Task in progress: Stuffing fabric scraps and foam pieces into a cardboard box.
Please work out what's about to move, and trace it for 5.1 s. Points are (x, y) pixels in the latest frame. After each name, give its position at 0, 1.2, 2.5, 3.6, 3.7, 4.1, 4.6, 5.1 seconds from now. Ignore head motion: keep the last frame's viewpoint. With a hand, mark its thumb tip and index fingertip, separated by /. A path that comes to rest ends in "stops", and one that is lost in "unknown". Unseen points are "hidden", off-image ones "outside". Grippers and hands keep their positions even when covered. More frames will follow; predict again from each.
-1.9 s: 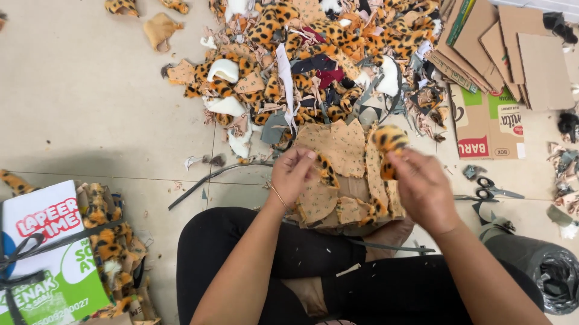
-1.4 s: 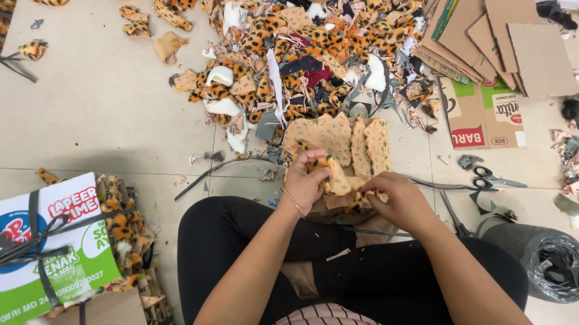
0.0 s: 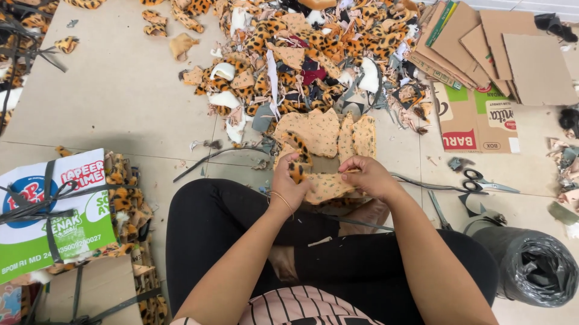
small leopard-print scrap with tan backing: (289, 56) (289, 56) (289, 56) (285, 58) (289, 73) (318, 141) (318, 147) (316, 147)
left hand: (308, 181)/(297, 155) (295, 181)/(296, 169) (291, 167)/(283, 162) (288, 147)/(287, 151) (290, 147)/(288, 151) stops
right hand: (341, 179)/(340, 173) (368, 180)/(365, 166) (362, 166)/(377, 147) (301, 78)/(299, 65) (307, 89)/(302, 84) (335, 160)/(324, 156) (319, 157)/(336, 158) (319, 155)/(332, 158)

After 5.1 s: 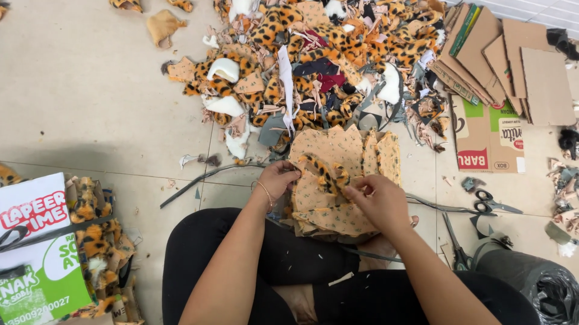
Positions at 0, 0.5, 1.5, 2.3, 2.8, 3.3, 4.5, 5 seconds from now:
small leopard-print scrap with tan backing: (342, 178) (354, 180) (338, 186) (349, 194) (347, 195) (355, 193) (350, 193) (344, 194)
left hand: (301, 172)/(296, 168) (301, 173)/(295, 168) (301, 173)/(295, 169) (328, 184)/(318, 176) (330, 191)/(326, 188) (334, 194)/(332, 197) (339, 193)/(333, 189) (352, 210)/(348, 173)
right hand: (344, 188)/(356, 188) (361, 192)/(363, 196) (345, 194)/(345, 191) (367, 184)/(366, 177) (360, 193)/(366, 194) (372, 190)/(372, 188) (363, 191)/(364, 183) (351, 192)/(349, 180)

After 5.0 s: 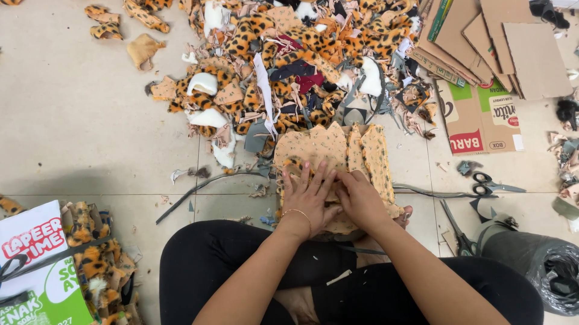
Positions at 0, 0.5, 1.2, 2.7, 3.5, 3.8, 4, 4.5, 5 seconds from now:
long gray fabric strip: (383, 85) (383, 85) (383, 85) (383, 85) (383, 85) (377, 71) (362, 79) (353, 74) (353, 74)
left hand: (341, 208)/(334, 172) (342, 212)/(329, 173) (344, 215)/(330, 173) (282, 158)/(257, 161) (259, 209)/(253, 167) (257, 212)/(253, 167) (257, 214)/(252, 167) (257, 214)/(252, 170) (262, 210)/(253, 168)
right hand: (339, 190)/(336, 178) (336, 190)/(332, 176) (335, 190)/(333, 176) (378, 104)/(371, 120) (369, 98)/(370, 109) (371, 95)/(379, 87) (363, 82)/(366, 69) (374, 91)/(377, 70) (377, 107)/(376, 102)

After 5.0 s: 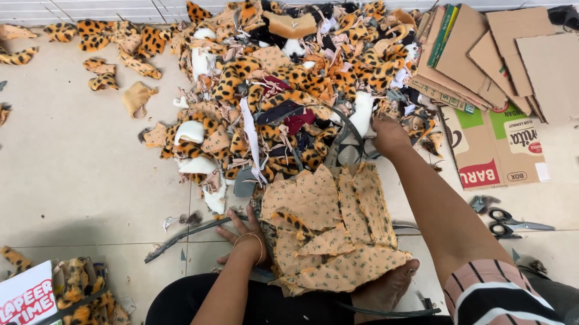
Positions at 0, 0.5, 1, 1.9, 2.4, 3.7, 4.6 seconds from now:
white foam piece: (362, 114) (360, 117) (359, 121) (354, 143) stops
bunch of gray and tan shreds: hidden hidden hidden (393, 180) (393, 178) (337, 233) (355, 234)
bunch of pink and gray trimmings: hidden hidden hidden hidden hidden (414, 211) (402, 190)
left hand: (255, 257)/(246, 211) (237, 266)/(252, 213) (238, 267)/(253, 212) (256, 251)/(246, 210) (257, 249)/(257, 203) (366, 253)/(332, 204) (357, 259)/(349, 216)
right hand: (376, 139)/(376, 133) (386, 127)/(368, 96) (382, 135)/(376, 128) (394, 148)/(382, 138) (387, 192)/(394, 147) (352, 248)/(337, 225) (382, 205)/(404, 167)

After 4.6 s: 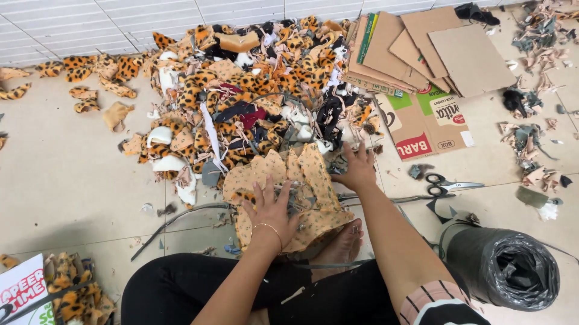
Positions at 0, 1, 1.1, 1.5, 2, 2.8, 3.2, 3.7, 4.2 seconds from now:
bunch of pink and gray trimmings: (342, 162) (275, 196) (274, 197) (270, 193) (276, 181) (271, 187) (268, 192) hidden hidden
dark gray scrap with round hole: hidden hidden hidden (381, 158) (398, 172) stops
black fabric scrap: (329, 119) (329, 119) (329, 119) (329, 119) (329, 119) (371, 113) (356, 140) (312, 134) (287, 155)
left hand: (297, 216)/(289, 182) (294, 190)/(281, 175) (286, 197)/(279, 180) (281, 196)/(278, 180) (295, 207)/(295, 188) (300, 200)/(295, 187) (349, 191)/(307, 135) (315, 138)/(311, 136) (304, 191)/(289, 163)
right hand: (329, 178)/(345, 145) (292, 214)/(278, 198) (295, 202)/(281, 194) (375, 155)/(367, 142) (340, 159)/(335, 146) (385, 108)/(383, 97) (371, 125)/(370, 116) (326, 181)/(334, 156) (303, 166)/(290, 163)

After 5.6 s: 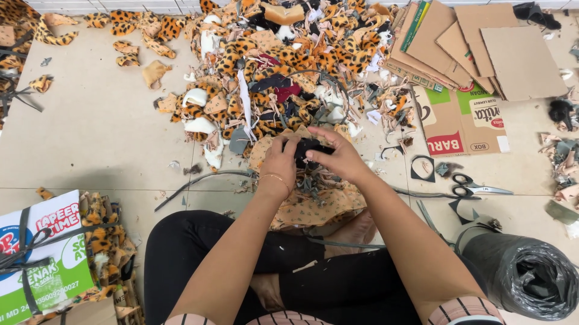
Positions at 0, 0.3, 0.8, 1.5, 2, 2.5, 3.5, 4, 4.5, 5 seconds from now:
black fabric scrap: (309, 152) (300, 151) (305, 149) (284, 146) stops
bunch of mixed thin fabric offcuts: hidden hidden (371, 100) (371, 100) (358, 95) (371, 122) (329, 158) (334, 155) (350, 148) (350, 148)
clump of leopard-print offcuts: (397, 108) (397, 108) (397, 108) (397, 108) (397, 108) (397, 108) (397, 108) (397, 108) (394, 104) (365, 132)
left hand: (291, 159)/(296, 138) (290, 161)/(291, 150) (295, 162)/(303, 143) (325, 132)/(319, 128) (323, 129)/(317, 124) (329, 132)/(323, 123) (302, 164)/(305, 152) (329, 171)/(314, 142) (344, 159)/(340, 129) (345, 158)/(344, 141)
right hand: (306, 151)/(308, 127) (318, 146)/(309, 137) (313, 147)/(306, 142) (360, 124)/(363, 111) (344, 121)/(347, 91) (362, 131)/(367, 125) (347, 150)/(341, 140) (343, 144)/(345, 134) (384, 123)/(399, 108) (373, 122)/(365, 120)

